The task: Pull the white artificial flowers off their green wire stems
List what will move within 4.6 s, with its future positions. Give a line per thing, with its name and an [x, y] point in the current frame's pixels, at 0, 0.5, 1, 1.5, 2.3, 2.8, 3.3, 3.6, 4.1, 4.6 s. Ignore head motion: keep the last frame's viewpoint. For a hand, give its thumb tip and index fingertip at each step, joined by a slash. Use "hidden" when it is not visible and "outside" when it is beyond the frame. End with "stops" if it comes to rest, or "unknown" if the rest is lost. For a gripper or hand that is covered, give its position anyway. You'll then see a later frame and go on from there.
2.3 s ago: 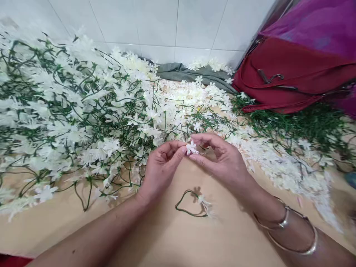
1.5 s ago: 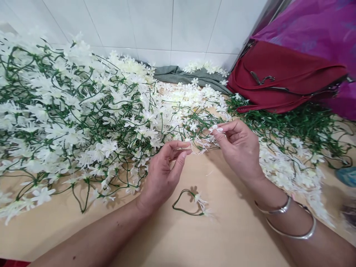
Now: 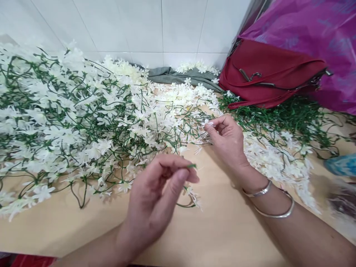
green wire stem with white blossoms: [181, 194] [159, 173] hidden hidden hidden hidden hidden hidden hidden hidden
branched green wire stem: hidden [210, 183] [187, 152] [195, 154] [194, 157] stops
small white artificial flower: [209, 125] [209, 124] [211, 124] [213, 121] [208, 143] [205, 144] [202, 145] [200, 146] [199, 147] [202, 144]
left hand: [183, 169]/[189, 166] [199, 192]/[207, 194] [177, 125]/[191, 132] [202, 148]/[199, 152] [196, 149]/[198, 150] [197, 148]/[197, 152] [197, 149]/[197, 154] [196, 150]/[195, 155] [197, 149]/[196, 154] [197, 147]/[195, 152]
right hand: [206, 125]/[211, 127] [206, 126]/[211, 127] [206, 124]/[212, 126] [209, 122]/[215, 123] [205, 145]/[206, 144] [201, 144]/[203, 147] [198, 145]/[202, 148] [196, 145]/[201, 148] [195, 146]/[199, 150] [206, 137]/[209, 141]

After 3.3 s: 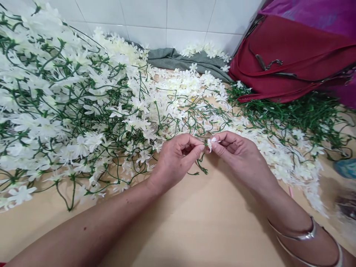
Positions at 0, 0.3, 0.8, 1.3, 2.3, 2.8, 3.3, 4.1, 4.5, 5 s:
branched green wire stem: [197, 159] [198, 159] [198, 160] [200, 159] [198, 154] [200, 152] [208, 132] [207, 135] [204, 140] [207, 142]
left hand: [204, 147]/[203, 153] [203, 148]/[201, 154] [204, 147]/[202, 153] [205, 145]/[202, 150] [195, 138]/[198, 134] [193, 137]/[199, 134] [197, 137]/[200, 134] [202, 138]/[206, 135] [204, 139]/[206, 150] [204, 143]/[210, 147]
right hand: [206, 143]/[210, 146] [205, 143]/[209, 146] [204, 144]/[207, 148] [218, 134]/[219, 138] [228, 131]/[226, 132] [219, 141]/[217, 147] [235, 128]/[236, 127] [226, 131]/[228, 131] [219, 134]/[220, 136] [224, 135]/[222, 137]

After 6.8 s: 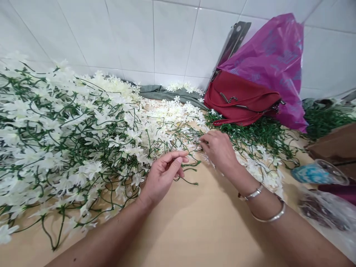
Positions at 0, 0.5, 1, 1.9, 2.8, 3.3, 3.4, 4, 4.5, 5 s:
branched green wire stem: [186, 166] [185, 167] [183, 170] [181, 172] [184, 175] [185, 175] [185, 174] [182, 169] [181, 164] [185, 169]
small white artificial flower: hidden [210, 136] [185, 159] [184, 159] [187, 161] [188, 161] [190, 160] [196, 157] [191, 166] [202, 161]
left hand: [184, 158]/[188, 155] [185, 158]/[189, 154] [184, 158]/[182, 160] [184, 158]/[184, 157] [189, 162]/[186, 159] [191, 162]/[188, 161] [191, 162]/[189, 162] [183, 157]/[183, 151] [171, 146]/[173, 136] [188, 163]/[193, 164]
right hand: [203, 142]/[200, 144] [213, 135]/[212, 136] [187, 157]/[186, 155] [183, 163]/[190, 169] [187, 161]/[190, 164] [189, 160]/[194, 160] [190, 160]/[194, 155] [197, 155]/[197, 158] [189, 165]/[189, 169] [201, 160]/[200, 161]

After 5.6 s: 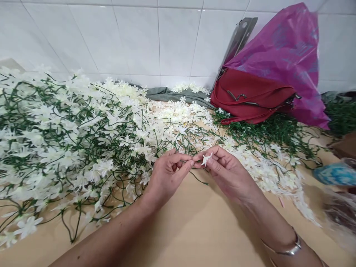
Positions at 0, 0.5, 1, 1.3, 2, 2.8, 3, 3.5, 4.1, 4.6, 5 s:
small white artificial flower: [206, 159] [207, 160] [202, 164] [201, 165] [198, 168] [198, 167] [198, 168] [198, 168] [198, 168] [198, 167] hidden
left hand: [193, 161]/[197, 166] [189, 163]/[191, 166] [193, 165]/[195, 168] [195, 166]/[197, 170] [193, 170]/[194, 174] [194, 169]/[196, 171] [192, 170]/[195, 173] [194, 169]/[195, 172] [192, 171]/[194, 172] [194, 169]/[195, 170] [184, 155]/[178, 172]
right hand: [206, 157]/[206, 159] [206, 157]/[207, 162] [201, 162]/[203, 167] [199, 163]/[202, 169] [194, 165]/[200, 173] [195, 165]/[200, 172] [193, 166]/[201, 172] [195, 165]/[200, 168] [196, 167]/[199, 171] [195, 166]/[201, 168] [206, 169]/[208, 170]

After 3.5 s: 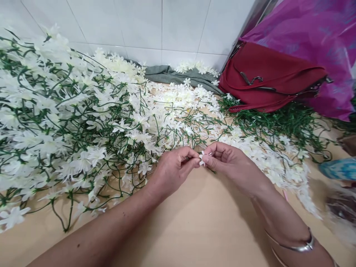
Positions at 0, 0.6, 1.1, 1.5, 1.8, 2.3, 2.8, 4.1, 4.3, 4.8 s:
left hand: [198, 160]/[199, 162] [196, 161]/[198, 163] [198, 160]/[199, 161] [190, 145]/[181, 163] [198, 152]/[193, 171] [204, 162]/[209, 158] [198, 154]/[200, 154] [195, 152]/[197, 153] [195, 153]/[197, 156] [200, 158]/[205, 160]
right hand: [200, 156]/[205, 159] [200, 158]/[204, 161] [201, 157]/[205, 159] [210, 160]/[212, 161] [217, 156]/[216, 161] [205, 156]/[213, 156] [228, 146]/[229, 148] [213, 146]/[219, 147] [225, 139]/[230, 139] [233, 134]/[237, 127]

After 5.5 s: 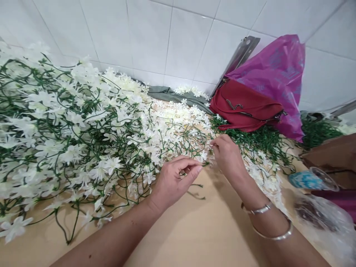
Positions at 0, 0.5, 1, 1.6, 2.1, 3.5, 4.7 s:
branched green wire stem: [190, 180] [184, 195] [184, 195] [184, 193] [184, 194] [184, 193] [189, 195]
small white artificial flower: [211, 145] [196, 160] [194, 160] [195, 161] [195, 159] [194, 158] [216, 151]
left hand: [200, 168]/[203, 168] [193, 159]/[193, 162] [191, 158]/[191, 163] [194, 160]/[195, 163] [195, 158]/[195, 163] [194, 158]/[194, 160] [201, 169]/[203, 167]
right hand: [215, 144]/[208, 147] [208, 159]/[203, 156] [201, 162]/[207, 165] [198, 164]/[204, 172] [199, 162]/[205, 170] [198, 161]/[201, 166] [215, 152]/[219, 153]

